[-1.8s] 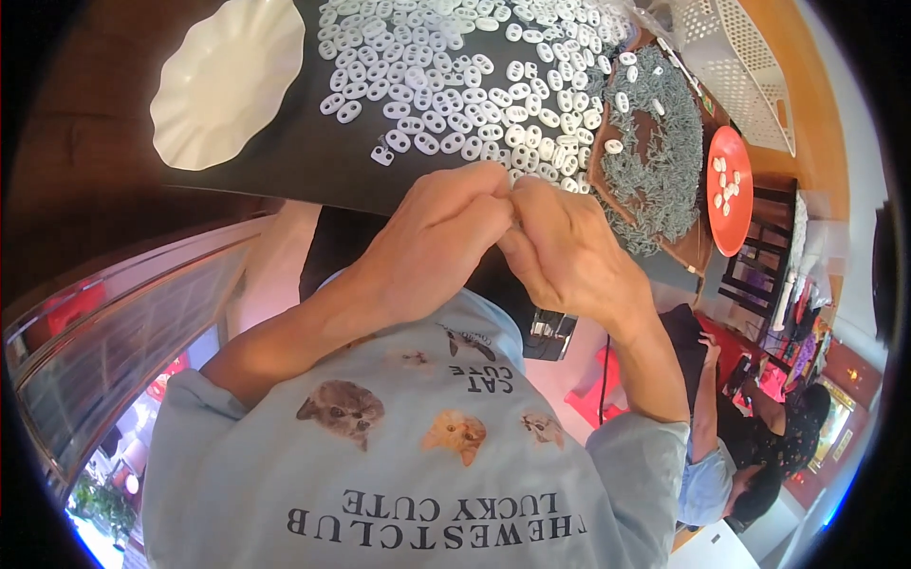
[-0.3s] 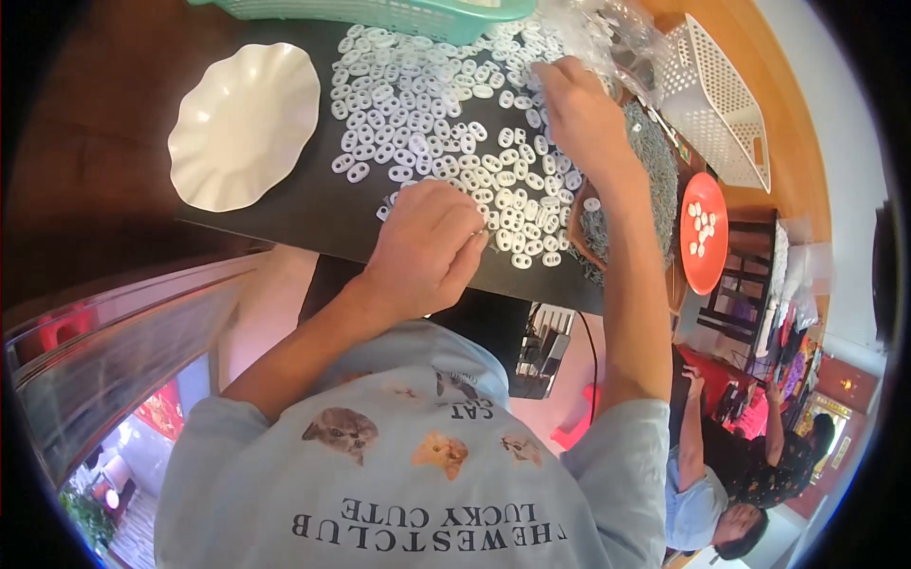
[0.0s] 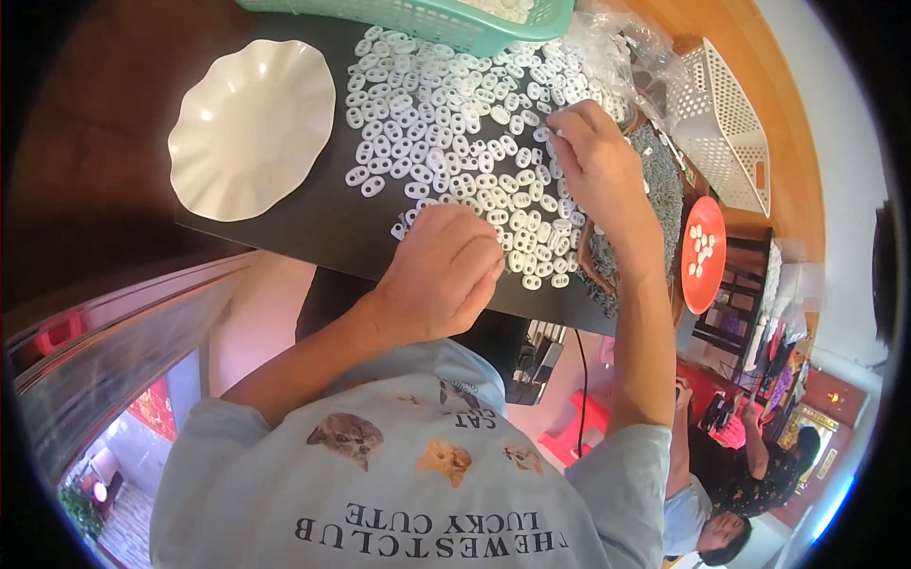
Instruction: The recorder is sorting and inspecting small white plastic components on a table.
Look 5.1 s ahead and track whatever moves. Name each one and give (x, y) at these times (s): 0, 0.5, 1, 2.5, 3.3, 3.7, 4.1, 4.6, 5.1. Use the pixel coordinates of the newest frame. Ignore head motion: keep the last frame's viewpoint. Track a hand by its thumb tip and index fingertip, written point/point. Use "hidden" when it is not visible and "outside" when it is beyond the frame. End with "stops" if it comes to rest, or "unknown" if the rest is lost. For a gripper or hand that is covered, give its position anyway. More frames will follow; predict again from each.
small white cord-lock plunger: hidden hidden hidden (523, 276) (538, 269) (535, 259) (522, 252) (524, 268) (528, 271)
tiny gray metal spring: hidden hidden hidden hidden hidden (549, 246) (527, 237) (540, 254) (533, 262)
left hand: (490, 264)/(494, 256) (489, 268)/(493, 262) (489, 258)/(495, 251) (514, 284)/(507, 287) (528, 265)/(543, 267) (527, 251)/(544, 253) (515, 241)/(525, 256) (510, 262)/(514, 275) (518, 276)/(511, 286)
right hand: (563, 140)/(556, 124) (547, 112)/(544, 100) (545, 112)/(551, 111) (641, 222)/(638, 212) (637, 232)/(640, 229) (555, 256)/(566, 253) (547, 259)/(539, 245) (551, 262)/(554, 257) (543, 270)/(548, 271)

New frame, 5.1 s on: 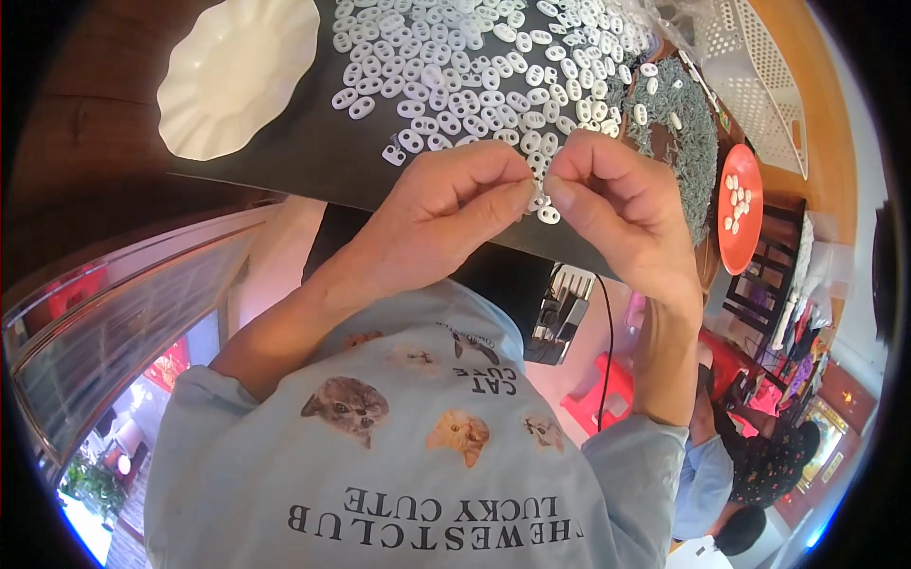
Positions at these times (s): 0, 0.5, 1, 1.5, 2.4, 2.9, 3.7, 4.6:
white oval two-hole cord-lock shell: hidden hidden hidden hidden hidden (535, 76) (539, 148) (533, 162)
left hand: (524, 196)/(518, 211) (524, 195)/(521, 212) (522, 194)/(513, 216) (503, 180)/(493, 194) (497, 177)/(492, 186) (498, 177)/(491, 186) (494, 167)/(496, 184) (502, 184)/(503, 202)
right hand: (554, 190)/(561, 192) (551, 192)/(559, 197) (541, 191)/(548, 204) (556, 72)/(547, 60) (570, 60)/(559, 47) (545, 81)/(555, 66) (548, 142)/(543, 127) (544, 158)/(540, 133)

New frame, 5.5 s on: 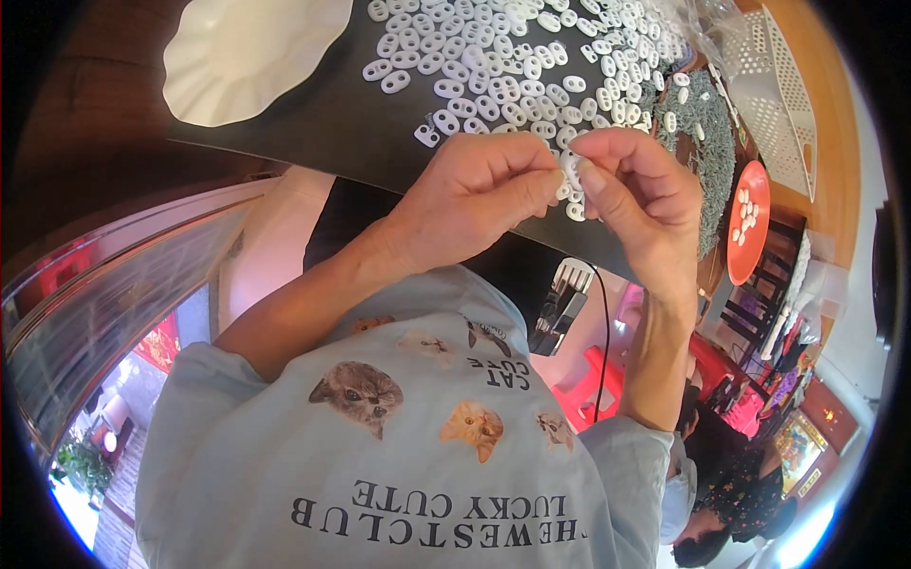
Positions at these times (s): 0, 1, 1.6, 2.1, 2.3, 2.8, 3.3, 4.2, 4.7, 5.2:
small white cord-lock plunger: (561, 179) (557, 199) (561, 194) (568, 202) (566, 203) (567, 193) hidden hidden hidden hidden
white oval two-hole cord-lock shell: (572, 171) (571, 192) (577, 181) (579, 187) (577, 186) (576, 178) (554, 116) hidden hidden hidden
left hand: (557, 180)/(547, 204) (568, 168)/(560, 191) (569, 163)/(566, 184) (575, 172)/(557, 207) (572, 170)/(557, 207) (566, 166)/(552, 197) (539, 95)/(544, 120) (555, 25)/(526, 21) (595, 20)/(587, 0) (537, 178)/(546, 171)
right hand: (583, 172)/(580, 147) (562, 208)/(577, 171) (573, 201)/(574, 204) (577, 210)/(574, 212) (577, 208)/(572, 215) (588, 192)/(578, 197) (554, 134)/(570, 103) (635, 130)/(638, 110) (629, 96)/(632, 82) (595, 71)/(601, 58)

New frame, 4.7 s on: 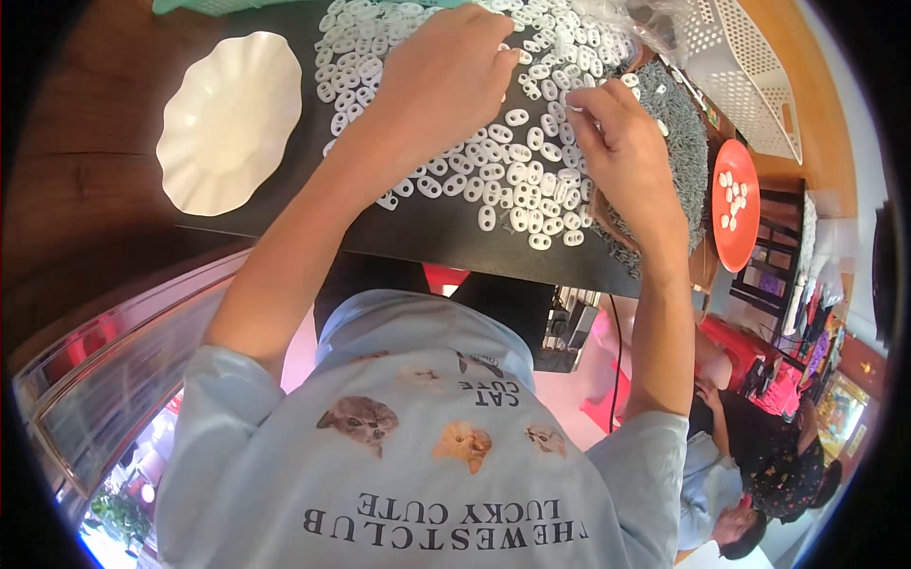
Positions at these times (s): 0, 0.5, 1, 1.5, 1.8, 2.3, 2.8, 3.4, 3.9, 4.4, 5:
small white cord-lock plunger: hidden (532, 86) (504, 169) (525, 221) (528, 239) (504, 228) stops
left hand: (517, 54)/(507, 35) (485, 222)/(490, 216) (483, 208)/(477, 200) (516, 238)/(513, 230) (521, 253)/(514, 254) (496, 235)/(491, 243) stops
right hand: (574, 116)/(575, 101) (537, 100)/(541, 85) (515, 173)/(522, 177) (542, 231)/(543, 229) (633, 200)/(629, 195) (668, 166)/(670, 155) (651, 175)/(656, 170) (656, 170)/(659, 162) (660, 185)/(660, 166) (648, 168)/(645, 144) (674, 170)/(671, 145)

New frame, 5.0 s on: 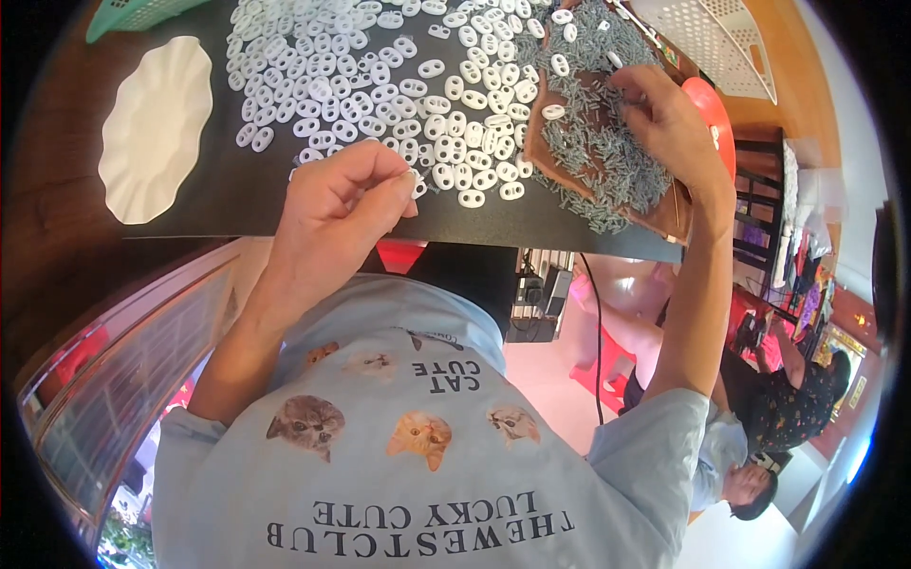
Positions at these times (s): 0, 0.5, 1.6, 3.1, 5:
small white cord-lock plunger: (416, 179) (411, 178) (417, 139) (417, 156) (397, 162)
tiny gray metal spring: hidden hidden (455, 112) (424, 142) (395, 148)
left hand: (405, 186)/(406, 195) (401, 186)/(402, 195) (404, 136)/(430, 147) (404, 154)/(417, 166) (375, 161)/(398, 167)
right hand: (627, 108)/(619, 82) (618, 110)/(617, 102) (477, 118)/(472, 111) (445, 143)/(430, 128) (418, 139)/(418, 144)

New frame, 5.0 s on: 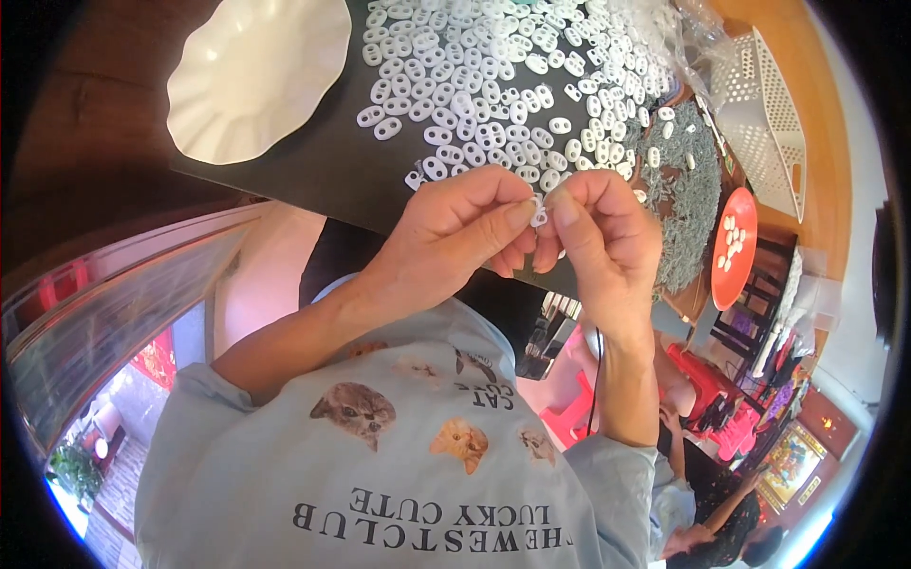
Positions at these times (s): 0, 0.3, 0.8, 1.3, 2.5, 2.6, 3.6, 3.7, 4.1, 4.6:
small white cord-lock plunger: (538, 213) (533, 210) (528, 209) (524, 219) (537, 230) (535, 241) (481, 182) (477, 179) stops
left hand: (526, 208)/(537, 217) (521, 208)/(533, 220) (514, 207)/(525, 220) (510, 217)/(521, 232) (527, 226)/(537, 241) (522, 234)/(536, 244) (465, 187)/(478, 194) (464, 185)/(476, 192) stops
right hand: (563, 200)/(557, 203) (552, 207)/(546, 211) (551, 204)/(545, 212) (544, 214)/(540, 219) (548, 224)/(543, 229) (548, 230)/(548, 234) (520, 129)/(512, 105) (529, 126)/(520, 102) (532, 129)/(533, 109) (529, 135)/(540, 129)

